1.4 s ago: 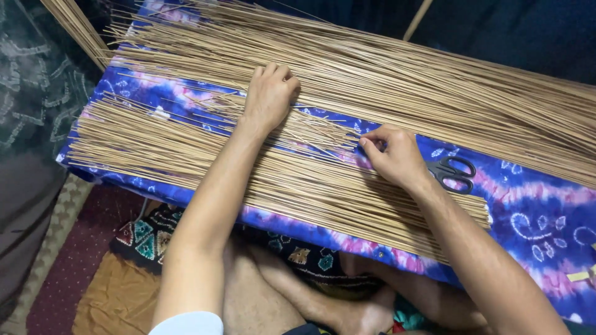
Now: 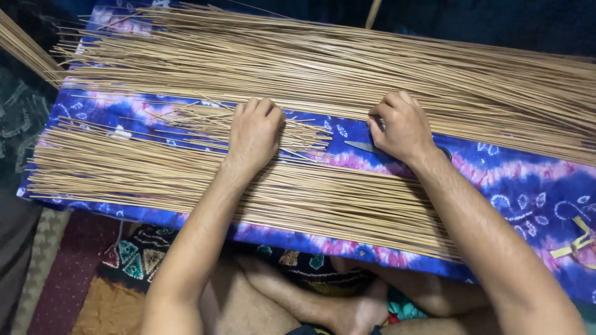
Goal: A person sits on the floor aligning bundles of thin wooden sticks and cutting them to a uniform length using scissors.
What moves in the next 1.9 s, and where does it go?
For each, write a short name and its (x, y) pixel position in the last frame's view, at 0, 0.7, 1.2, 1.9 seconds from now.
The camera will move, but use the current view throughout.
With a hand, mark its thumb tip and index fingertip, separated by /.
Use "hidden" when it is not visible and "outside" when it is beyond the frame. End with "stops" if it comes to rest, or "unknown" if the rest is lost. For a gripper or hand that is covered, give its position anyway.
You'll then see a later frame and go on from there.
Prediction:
left hand: (281, 123)/(279, 124) (255, 121)/(255, 113) (247, 120)/(236, 106) (295, 155)/(293, 142)

